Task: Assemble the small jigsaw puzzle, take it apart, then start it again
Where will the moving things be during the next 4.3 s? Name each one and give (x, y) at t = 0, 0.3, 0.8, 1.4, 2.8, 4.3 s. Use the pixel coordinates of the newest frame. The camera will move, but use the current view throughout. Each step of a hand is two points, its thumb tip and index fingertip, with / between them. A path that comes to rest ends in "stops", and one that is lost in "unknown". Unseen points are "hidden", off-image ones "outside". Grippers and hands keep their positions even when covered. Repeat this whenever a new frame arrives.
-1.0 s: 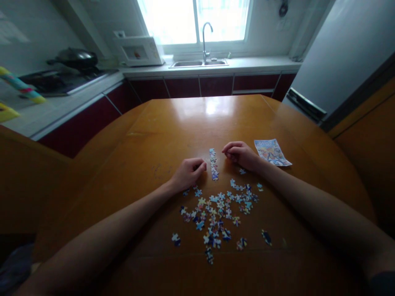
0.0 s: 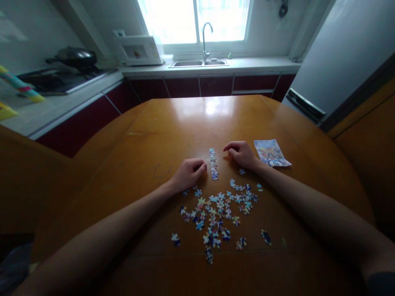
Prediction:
left hand: (207, 165)/(202, 174) (207, 166)/(202, 174) (207, 166)/(203, 174) (207, 166)/(201, 174) (207, 166)/(201, 175) (220, 239)/(230, 258)

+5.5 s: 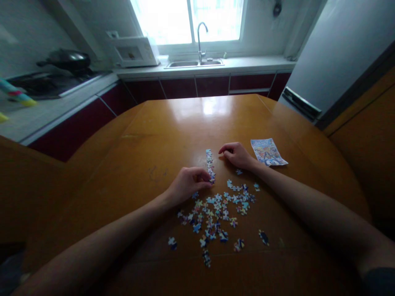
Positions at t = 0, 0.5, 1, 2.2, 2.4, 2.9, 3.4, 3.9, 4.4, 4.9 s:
left hand: (212, 184)/(210, 181) (214, 188)/(211, 181) (211, 186)/(211, 183) (201, 166)/(202, 155) (201, 166)/(201, 152) (193, 174)/(197, 159) (207, 168)/(205, 145) (212, 185)/(212, 150) stops
right hand: (225, 153)/(219, 155) (221, 160)/(216, 163) (213, 181)/(203, 172) (227, 145)/(222, 145) (226, 147)/(221, 146) (224, 147)/(220, 149) (225, 147)/(220, 149) (224, 148)/(221, 149) (225, 147)/(221, 146) (232, 182)/(229, 181)

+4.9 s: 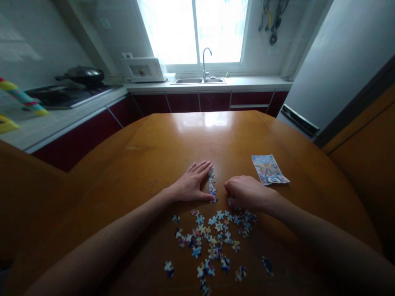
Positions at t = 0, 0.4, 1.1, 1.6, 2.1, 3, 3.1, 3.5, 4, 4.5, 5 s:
light blue jigsaw piece: (231, 201) (227, 186) (222, 166) (220, 162) (215, 163) stops
right hand: (234, 200)/(231, 198) (232, 200)/(229, 200) (223, 164)/(220, 162) (220, 161)/(219, 160) (218, 164)/(217, 163) (218, 163)/(216, 163) (219, 163)/(216, 164) (219, 164)/(214, 166) (219, 163)/(214, 165) (220, 161)/(214, 165) (225, 157)/(217, 157)

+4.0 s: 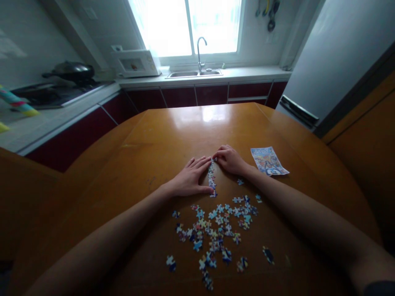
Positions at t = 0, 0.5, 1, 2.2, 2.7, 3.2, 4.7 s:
pale blue patterned jigsaw piece: (220, 209) (220, 209) (220, 209) (220, 209) (220, 209) (220, 209) (216, 160)
left hand: (214, 192)/(214, 161) (210, 168)/(213, 162) (207, 165)/(209, 154) (205, 166)/(210, 158) (205, 167)/(210, 158) unknown
right hand: (217, 158)/(213, 160) (218, 155)/(212, 159) (223, 151)/(215, 151) (220, 151)/(216, 151) (223, 207)/(224, 210) (224, 207)/(224, 211) (220, 157)/(216, 158)

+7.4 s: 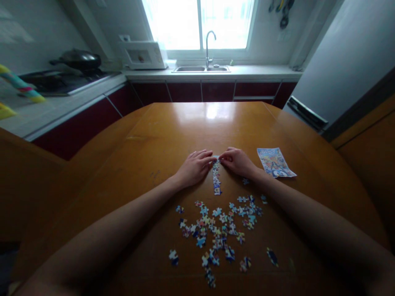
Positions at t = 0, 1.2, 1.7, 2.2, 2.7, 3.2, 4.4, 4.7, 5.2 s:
right hand: (221, 160)/(219, 161) (221, 157)/(220, 161) (229, 153)/(230, 156) (223, 161)/(224, 163) (224, 156)/(223, 156) (223, 154)/(222, 154) (222, 160)/(220, 162) (222, 159)/(220, 163) (230, 150)/(226, 150)

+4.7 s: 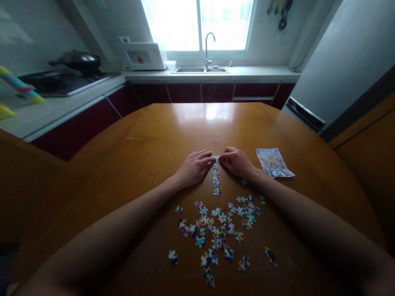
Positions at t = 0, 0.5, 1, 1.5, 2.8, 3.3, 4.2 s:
right hand: (221, 160)/(219, 163) (229, 151)/(225, 151) (220, 159)/(218, 157) (221, 159)/(218, 158) (224, 155)/(221, 158) (223, 159)/(220, 158) (218, 159)/(220, 161)

